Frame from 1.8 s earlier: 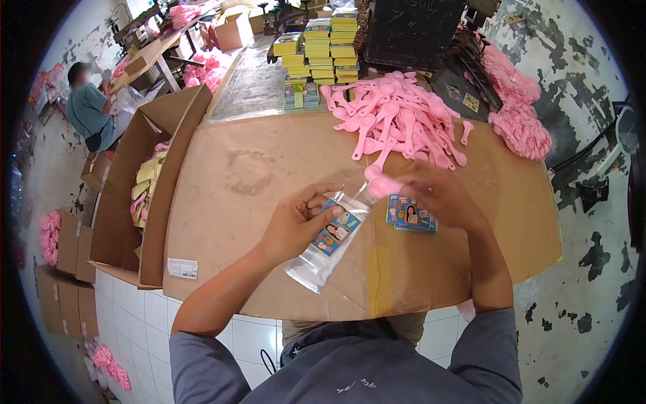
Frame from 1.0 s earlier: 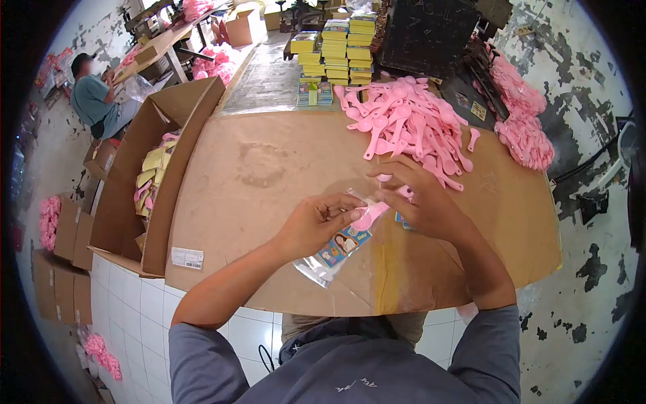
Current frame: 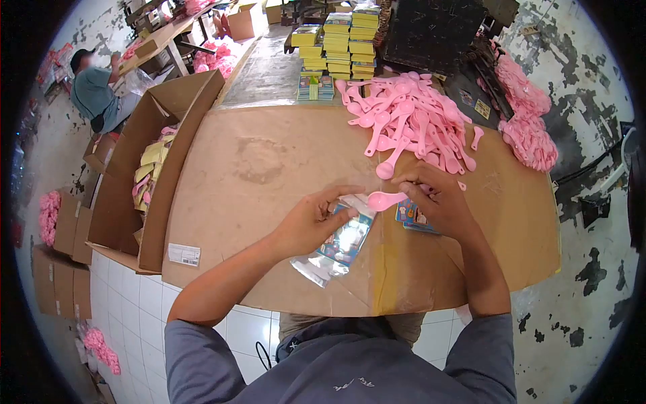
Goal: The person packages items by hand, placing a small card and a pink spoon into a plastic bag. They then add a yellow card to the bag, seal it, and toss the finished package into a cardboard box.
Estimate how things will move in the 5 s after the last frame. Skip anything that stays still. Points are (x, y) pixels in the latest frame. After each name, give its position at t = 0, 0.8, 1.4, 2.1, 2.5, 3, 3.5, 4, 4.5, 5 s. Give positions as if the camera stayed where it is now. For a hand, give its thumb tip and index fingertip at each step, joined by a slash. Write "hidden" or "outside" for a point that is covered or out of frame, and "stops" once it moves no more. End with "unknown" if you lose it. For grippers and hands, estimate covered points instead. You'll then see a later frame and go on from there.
clear plastic bag: (348, 230) (343, 236) (345, 233) (349, 226) (349, 232) (348, 226) (343, 231) (341, 238) stops
blue picture card with yellow back: (346, 235) (341, 241) (343, 238) (344, 236) (344, 241) (342, 237) (339, 238) (337, 245) stops
pink plastic spoon: (395, 198) (398, 192) (400, 182) (413, 167) (416, 170) (402, 174) (391, 198) (391, 208) (388, 212) (395, 203)
left hand: (357, 219)/(361, 195) (358, 221)/(364, 201) (355, 218)/(362, 198) (357, 225)/(360, 189) (358, 232)/(362, 187) (356, 221)/(360, 187) (358, 224)/(361, 190) (355, 231)/(362, 200) stops
right hand: (406, 187)/(401, 181) (409, 181)/(400, 177) (415, 165)/(404, 174) (398, 189)/(393, 179) (380, 207)/(398, 197) (418, 174)/(418, 185) (411, 187)/(406, 190) (407, 199)/(405, 197) (403, 207)/(399, 198) (412, 194)/(413, 192)

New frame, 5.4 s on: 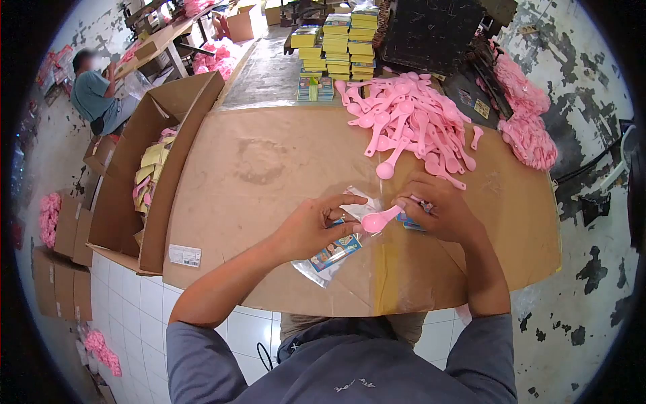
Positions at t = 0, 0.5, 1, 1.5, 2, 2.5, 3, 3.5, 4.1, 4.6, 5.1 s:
clear plastic bag: (339, 241) (352, 241) (369, 226) (360, 250) (346, 258) (346, 240) (353, 232) (360, 223) (361, 225) (360, 219) (231, 105)
blue picture card with yellow back: (336, 248) (352, 251) (355, 254) (360, 257) (345, 263) (346, 247) (353, 236) (360, 226) (360, 228) (359, 222) (228, 104)
pink plastic spoon: (389, 215) (356, 238) (376, 227) (369, 231) (361, 226) (355, 222) (358, 212) (365, 202) (366, 201) (363, 194) (259, 98)
left hand: (359, 228)/(364, 204) (362, 228)/(370, 206) (362, 236)/(373, 190) (368, 229)/(376, 198) (361, 230)/(364, 197) (354, 214)/(360, 192) (351, 202)/(358, 194) (344, 201)/(352, 189) (342, 206)/(351, 197) (341, 197)/(348, 188) (230, 127)/(239, 121)
right hand: (403, 206)/(403, 199) (390, 205)/(360, 185) (402, 211)/(390, 209) (391, 207)/(389, 188) (367, 206)/(369, 196) (524, 177)/(522, 170) (447, 193)/(445, 173) (377, 203)/(369, 192) (388, 204)/(380, 199) (377, 220)/(369, 196) (419, 193)/(413, 176)

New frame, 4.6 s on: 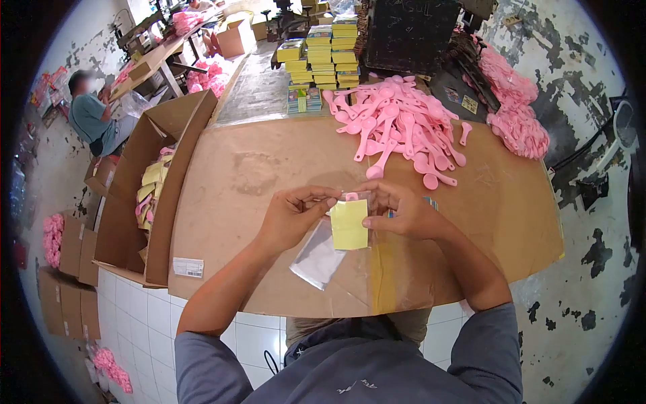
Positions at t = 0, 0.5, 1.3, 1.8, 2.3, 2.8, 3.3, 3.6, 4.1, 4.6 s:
clear plastic bag: (350, 221) (222, 122) hidden hidden hidden hidden hidden hidden hidden hidden
blue picture card with yellow back: (349, 224) (219, 121) hidden hidden hidden hidden hidden hidden hidden hidden
pink plastic spoon: (351, 197) (247, 114) hidden hidden hidden hidden hidden hidden hidden hidden
clear plastic bag: hidden (330, 241) (330, 241) (330, 241) (331, 237) (330, 242) (332, 225) (334, 223) (336, 237) (341, 243)
blue picture card with yellow back: (410, 210) (410, 210) (411, 207) (362, 236) (379, 179) (359, 208) (331, 229) (333, 228) (334, 244) (336, 253)
pink plastic spoon: hidden hidden hidden (433, 173) (434, 173) (435, 173) (435, 174) (409, 175) (376, 216) (336, 243)
left hand: (331, 201)/(337, 192) (222, 143)/(231, 136) (329, 218)/(325, 209) (319, 206)/(319, 202) (334, 205)/(331, 183) (342, 218)/(342, 189) (335, 203)/(337, 188) (339, 208)/(342, 191) (347, 222)/(353, 204) (343, 221)/(355, 206)
right hand: (366, 220)/(358, 199) (405, 191)/(399, 176) (420, 205)/(423, 193) (374, 234)/(370, 222) (387, 182)/(382, 161) (375, 200)/(368, 183) (441, 176)/(437, 167) (420, 184)/(416, 175) (384, 212)/(370, 197) (368, 218)/(353, 199)

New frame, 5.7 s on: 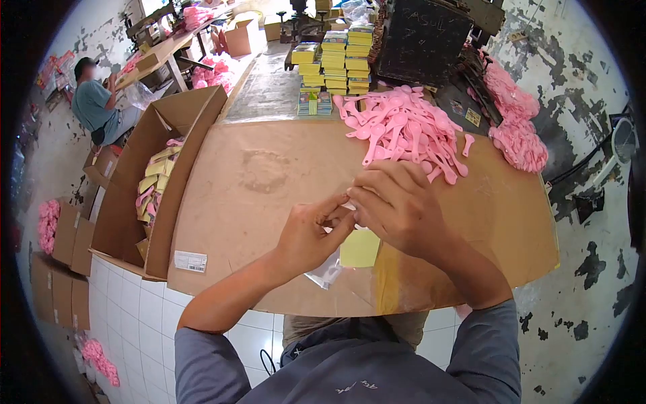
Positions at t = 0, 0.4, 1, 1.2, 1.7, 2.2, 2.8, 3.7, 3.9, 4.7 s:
clear plastic bag: (359, 241) (355, 244) (355, 228) (356, 227) (367, 220) (370, 227) (367, 223) hidden hidden hidden
blue picture card with yellow back: (359, 247) (355, 251) (356, 234) (356, 232) (367, 220) (370, 227) (367, 221) hidden hidden hidden
pink plastic spoon: (344, 264) (342, 272) (352, 258) (355, 254) (363, 243) (364, 252) (363, 249) hidden hidden hidden
blue picture card with yellow back: (416, 215) (416, 215) (416, 215) (416, 215) (416, 215) (416, 215) (416, 215) (416, 215) (415, 214) (376, 254)
left hand: (350, 218)/(352, 196) (352, 220)/(356, 193) (343, 199)/(345, 183) (345, 199)/(345, 184) (349, 203)/(354, 196) (347, 205)/(353, 199) (345, 203)/(351, 193) (319, 191)/(311, 180) (344, 226)/(332, 212) (338, 215)/(335, 210)
right hand: (365, 208)/(361, 193) (392, 174)/(393, 165) (504, 171)/(506, 155) (414, 203)/(411, 183) (383, 205)/(375, 197) (392, 202)/(382, 200) (383, 219)/(376, 196) (431, 206)/(431, 191) (432, 211)/(429, 197) (384, 238)/(375, 228)

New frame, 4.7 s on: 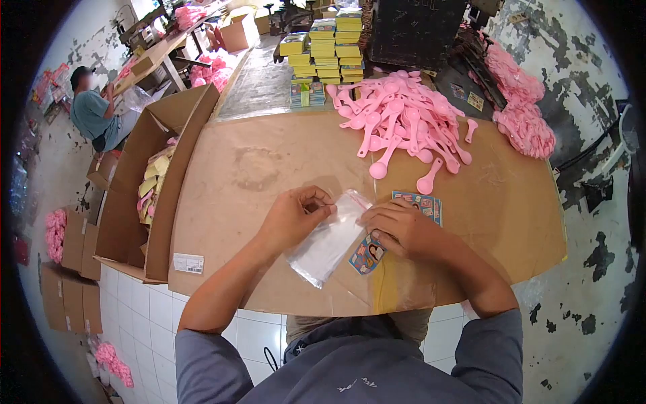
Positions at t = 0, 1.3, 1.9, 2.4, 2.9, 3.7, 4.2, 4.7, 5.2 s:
clear plastic bag: (329, 238) (336, 228) (333, 226) (335, 237) (334, 251) (348, 240) (345, 246) (350, 251) (348, 237)
blue picture card with yellow back: (369, 252) (335, 234) (330, 230) (328, 247) (321, 269) (336, 255) (335, 258) (345, 264) (342, 244)
pink plastic spoon: (430, 176) (430, 176) (395, 186) (368, 216) (321, 259) hidden hidden hidden (337, 273)
left hand: (331, 212)/(328, 206) (343, 216)/(344, 182) (342, 212)/(346, 195) (347, 221)/(351, 214) (339, 220)/(354, 202) (339, 216)/(344, 188) (343, 226)/(350, 192) (347, 231)/(352, 192) (338, 212)/(340, 179)
right hand: (380, 234)/(369, 224) (373, 219)/(364, 207) (414, 192)/(409, 185) (381, 212)/(368, 197) (363, 225)/(347, 213) (359, 202)/(355, 185) (386, 170)/(386, 164) (368, 209)/(366, 196) (519, 168)/(515, 157)

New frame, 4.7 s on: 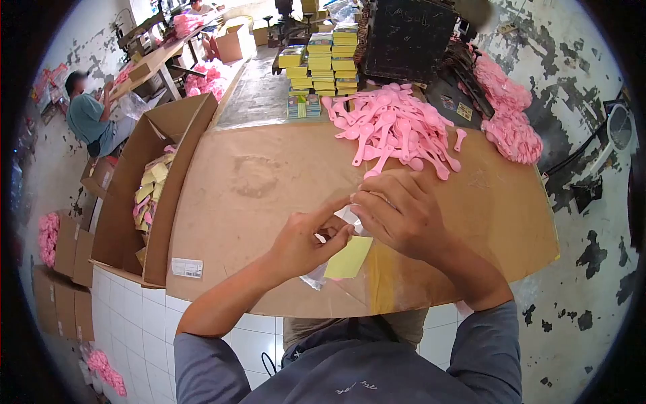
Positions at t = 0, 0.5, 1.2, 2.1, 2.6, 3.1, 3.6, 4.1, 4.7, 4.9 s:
clear plastic bag: (348, 251) (346, 239) (352, 231) (356, 228) (355, 224) (269, 140) hidden hidden hidden hidden
blue picture card with yellow back: (348, 258) (346, 242) (352, 235) (356, 228) (354, 224) (264, 138) hidden hidden hidden hidden
pink plastic spoon: hidden (342, 268) hidden (358, 251) (354, 251) (302, 150) hidden hidden hidden hidden
blue picture card with yellow back: (407, 214) (407, 214) (407, 214) (407, 214) (407, 214) (407, 214) (408, 214) (400, 209) (377, 181) (368, 202)
left hand: (346, 232)/(350, 197) (337, 214)/(338, 184) (337, 206)/(340, 187) (332, 206)/(343, 199) (332, 205)/(341, 195) (247, 160)/(253, 148) (324, 221)/(312, 208) (329, 219)/(320, 215) (332, 207)/(326, 182) (337, 214)/(334, 183)
right hand: (365, 211)/(364, 198) (506, 171)/(502, 161) (368, 226)/(359, 202) (381, 206)/(371, 203) (372, 218)/(366, 198) (397, 197)/(390, 174) (419, 218)/(417, 200) (413, 208)/(412, 200) (389, 179)/(382, 166) (378, 193)/(370, 178)

